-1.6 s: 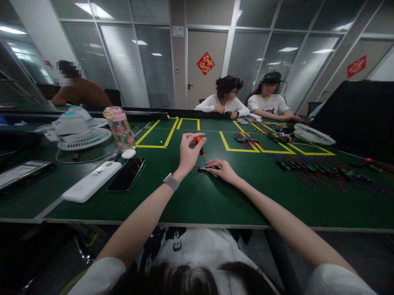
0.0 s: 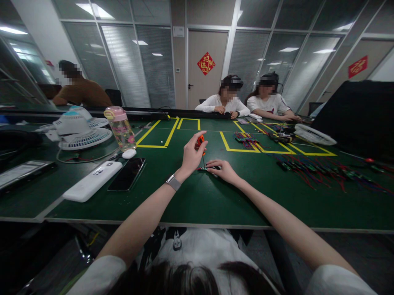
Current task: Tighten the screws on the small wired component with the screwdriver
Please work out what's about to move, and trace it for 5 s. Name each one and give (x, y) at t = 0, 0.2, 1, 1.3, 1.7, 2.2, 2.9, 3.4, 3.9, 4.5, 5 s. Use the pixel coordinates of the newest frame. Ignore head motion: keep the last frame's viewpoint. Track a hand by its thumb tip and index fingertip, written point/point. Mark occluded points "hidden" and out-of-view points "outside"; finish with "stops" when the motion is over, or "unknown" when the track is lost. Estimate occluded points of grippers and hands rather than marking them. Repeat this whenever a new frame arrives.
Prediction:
left hand: (206, 143)/(207, 133) (205, 141)/(205, 132) (206, 142)/(206, 133) (212, 144)/(213, 139) (202, 138)/(208, 133) (204, 140)/(209, 133) (207, 142)/(210, 134) (206, 141)/(207, 135) stops

